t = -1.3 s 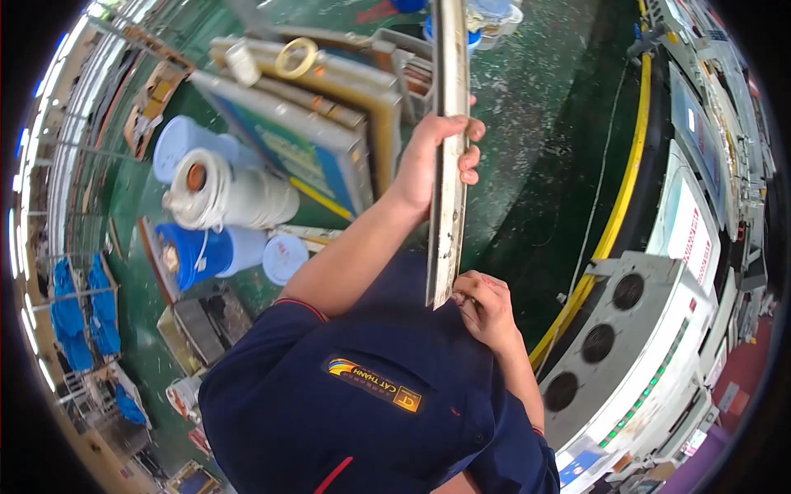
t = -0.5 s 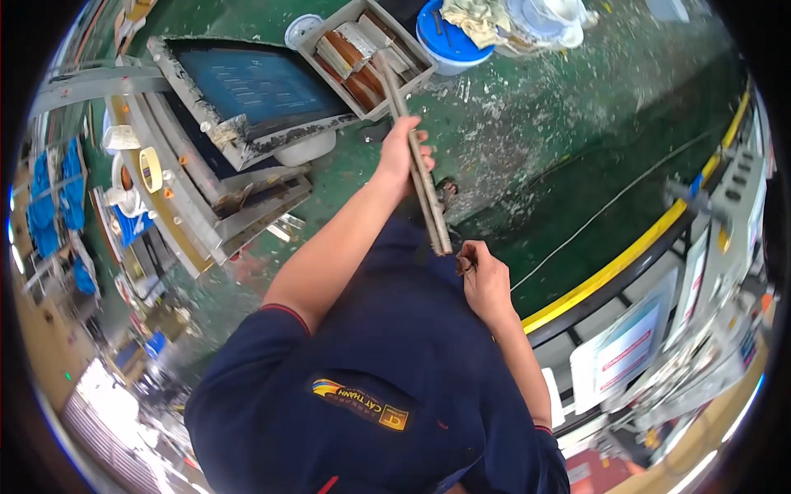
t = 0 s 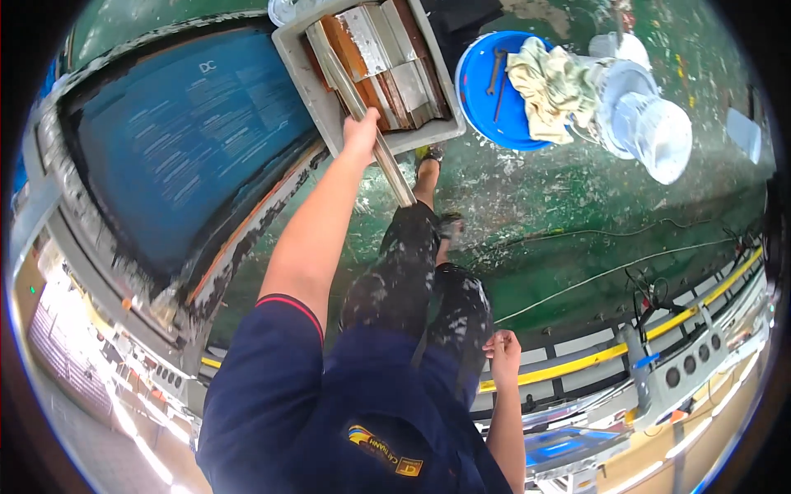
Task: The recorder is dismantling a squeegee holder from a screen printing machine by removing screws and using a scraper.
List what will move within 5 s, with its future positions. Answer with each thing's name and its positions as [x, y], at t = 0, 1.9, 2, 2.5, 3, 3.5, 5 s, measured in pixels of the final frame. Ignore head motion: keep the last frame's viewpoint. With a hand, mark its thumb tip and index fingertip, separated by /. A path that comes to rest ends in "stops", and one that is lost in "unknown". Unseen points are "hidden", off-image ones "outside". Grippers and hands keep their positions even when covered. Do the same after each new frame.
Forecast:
long narrow metal scraper blade: [360, 115] [327, 85] [327, 85] [327, 85] [327, 85] [327, 85] hidden
aluminum squeegee holder with orange blade: hidden [363, 92] [363, 92] [356, 92] [360, 104] [427, 313] [177, 430]
left hand: [374, 112]/[371, 117] [390, 111]/[380, 113] [389, 111]/[378, 114] [379, 109]/[371, 120] [359, 126]/[354, 144] [412, 378]/[403, 378] [215, 437]/[212, 428]
right hand: [500, 333]/[493, 338] [508, 267]/[505, 275] [511, 266]/[508, 274] [509, 278]/[504, 284] [506, 294]/[499, 298] [487, 312]/[466, 314] [156, 421]/[159, 423]

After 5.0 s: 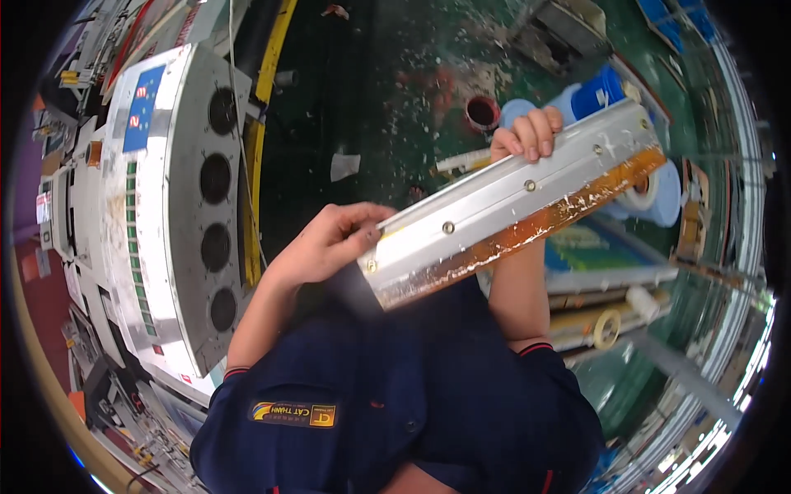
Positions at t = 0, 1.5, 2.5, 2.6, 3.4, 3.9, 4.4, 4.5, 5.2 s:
aluminum squeegee holder with orange blade: [513, 204] outside hidden hidden hidden hidden hidden hidden hidden
left hand: [379, 237]/[395, 223] outside unknown
right hand: [566, 127]/[557, 135] outside unknown

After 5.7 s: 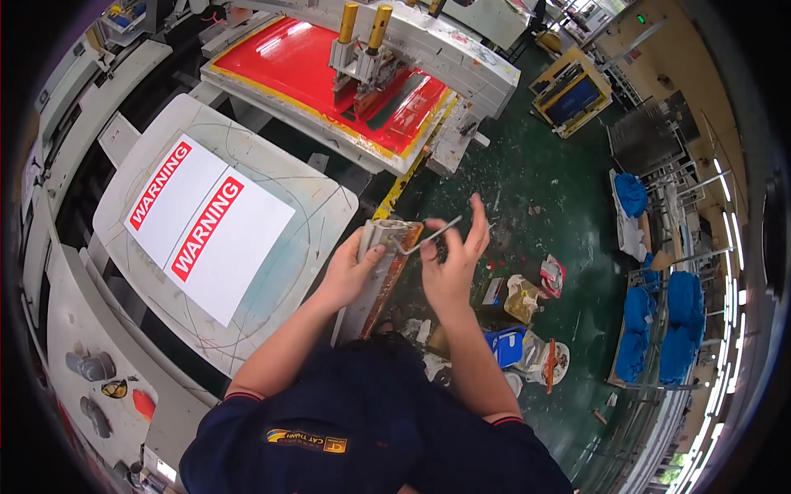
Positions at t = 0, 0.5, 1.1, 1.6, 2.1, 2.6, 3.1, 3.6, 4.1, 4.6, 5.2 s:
aluminum squeegee holder with orange blade: [376, 278] [382, 267] [357, 256] [352, 259] [354, 258] [396, 270] [405, 225] [405, 215] [413, 222] [424, 226] [418, 228]
L-shaped metal hex key: [430, 236] [399, 259] [420, 276] [367, 261] [369, 257] [383, 214] [396, 177] [424, 189] [406, 179] [411, 199] [430, 237]
left hand: [384, 247]/[385, 234] [390, 256]/[386, 233] [340, 211]/[340, 198] [338, 202]/[345, 194] [340, 199]/[345, 197] [400, 195]/[411, 197] [401, 155]/[412, 169] [397, 156]/[407, 168] [413, 165]/[418, 176] [431, 170]/[435, 179] [413, 210]/[420, 209]
right hand: [413, 245]/[429, 230] [400, 259]/[400, 252] [423, 257]/[418, 272] [368, 256]/[378, 259] [358, 254]/[369, 257] [407, 258]/[411, 240] [404, 188]/[398, 161] [420, 199]/[430, 196] [416, 200]/[417, 198] [426, 196]/[433, 205] [439, 216]/[431, 215]

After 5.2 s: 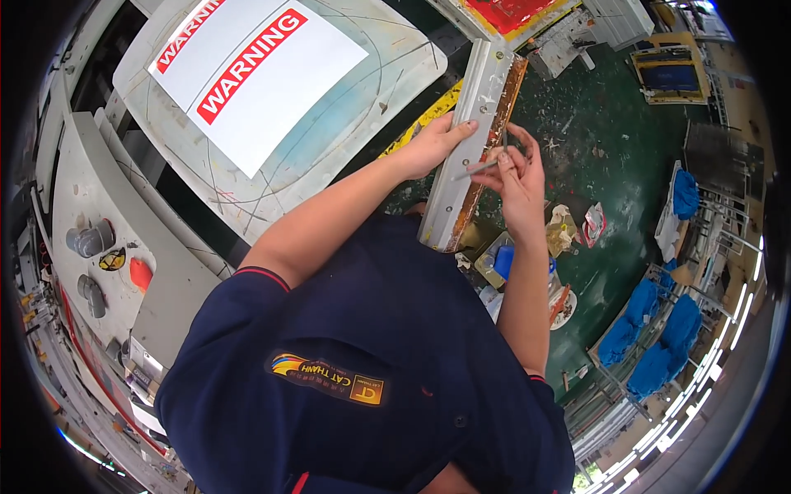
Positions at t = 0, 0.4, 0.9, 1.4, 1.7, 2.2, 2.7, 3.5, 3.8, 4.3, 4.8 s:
aluminum squeegee holder with orange blade: [473, 146] [467, 139] [464, 137] [467, 142] [468, 145] [465, 145] [458, 154] [472, 185] [494, 193] [499, 183] [492, 179]
L-shaped metal hex key: [484, 167] [466, 194] [461, 196] [469, 179] [467, 179] [467, 178] [475, 189] [471, 205] [520, 211] [512, 210] [516, 203]
left hand: [475, 123]/[484, 122] [468, 121]/[472, 118] [468, 123]/[471, 120] [472, 130]/[472, 123] [472, 134]/[472, 125] [467, 133]/[455, 128] [460, 146]/[457, 145] [499, 165]/[508, 162] [511, 174]/[528, 160] [519, 158]/[539, 159] [515, 164]/[532, 145]
right hand: [505, 147]/[496, 140] [475, 166]/[480, 173] [470, 172]/[475, 172] [474, 175]/[477, 171] [469, 180]/[474, 181] [468, 177]/[456, 192] [472, 187]/[474, 192] [476, 200]/[481, 208] [514, 211]/[512, 222] [513, 201]/[497, 213] [511, 190]/[493, 197]

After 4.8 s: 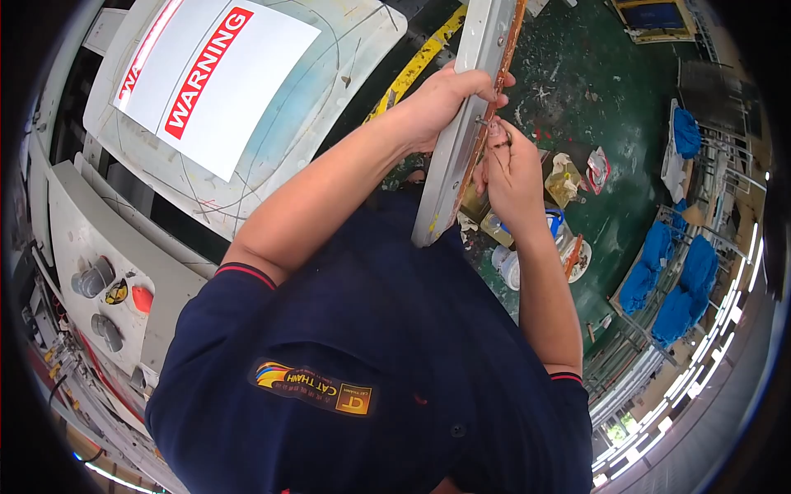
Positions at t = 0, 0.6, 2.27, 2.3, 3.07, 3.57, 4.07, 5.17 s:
aluminum squeegee holder with orange blade: [470, 117] [550, 78] [576, 48] [577, 43] [604, 39] [585, 19] [552, 1] [598, 25]
L-shaped metal hex key: [502, 138] [570, 89] [611, 87] [615, 84] [637, 46] [622, 19] [583, 11] [630, 91]
left hand: [490, 95]/[508, 76] [569, 44]/[580, 59] [594, 37]/[591, 37] [596, 36]/[590, 31] [617, 55]/[602, 51] [598, 37]/[583, 35] [554, 10]/[543, 28] [602, 73]/[589, 24]
right hand: [492, 124]/[476, 137] [566, 85]/[578, 93] [601, 101]/[602, 78] [603, 104]/[604, 78] [652, 45]/[644, 21] [616, 15]/outside [580, 11]/[576, 7] [638, 62]/[641, 55]

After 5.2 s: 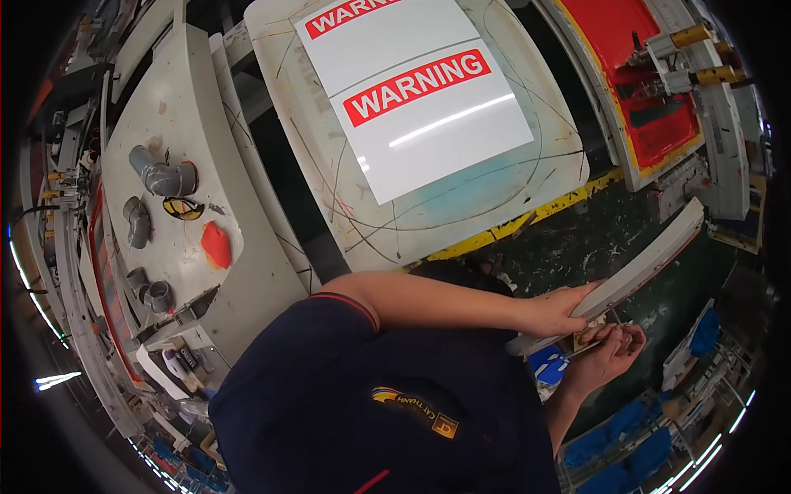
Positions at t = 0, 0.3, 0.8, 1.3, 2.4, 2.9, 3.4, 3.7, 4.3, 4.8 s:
aluminum squeegee holder with orange blade: [615, 288] [620, 270] [610, 263] [623, 205] [741, 217] [712, 262] [740, 306] [741, 342] [731, 351] [728, 321]
L-shaped metal hex key: [598, 341] [652, 350] hidden hidden hidden hidden [716, 345] [715, 375] [698, 389] [691, 372]
left hand: [587, 322]/[613, 280] [600, 304]/[603, 266] [594, 287]/[595, 257] [591, 221]/[606, 216] [687, 282]/[696, 273] [695, 283]/[698, 260] [732, 327]/[738, 298] [734, 359]/[743, 329] [718, 371]/[734, 339] [709, 358]/[721, 329]
right hand: [620, 326]/[628, 321] [648, 351]/[659, 341] [598, 330]/[605, 322] [533, 309]/[545, 299] [522, 232]/[518, 232] [648, 260]/[640, 259] [717, 347]/[711, 350] [716, 375]/[712, 378] [704, 380]/[696, 387] [695, 368]/[685, 371]

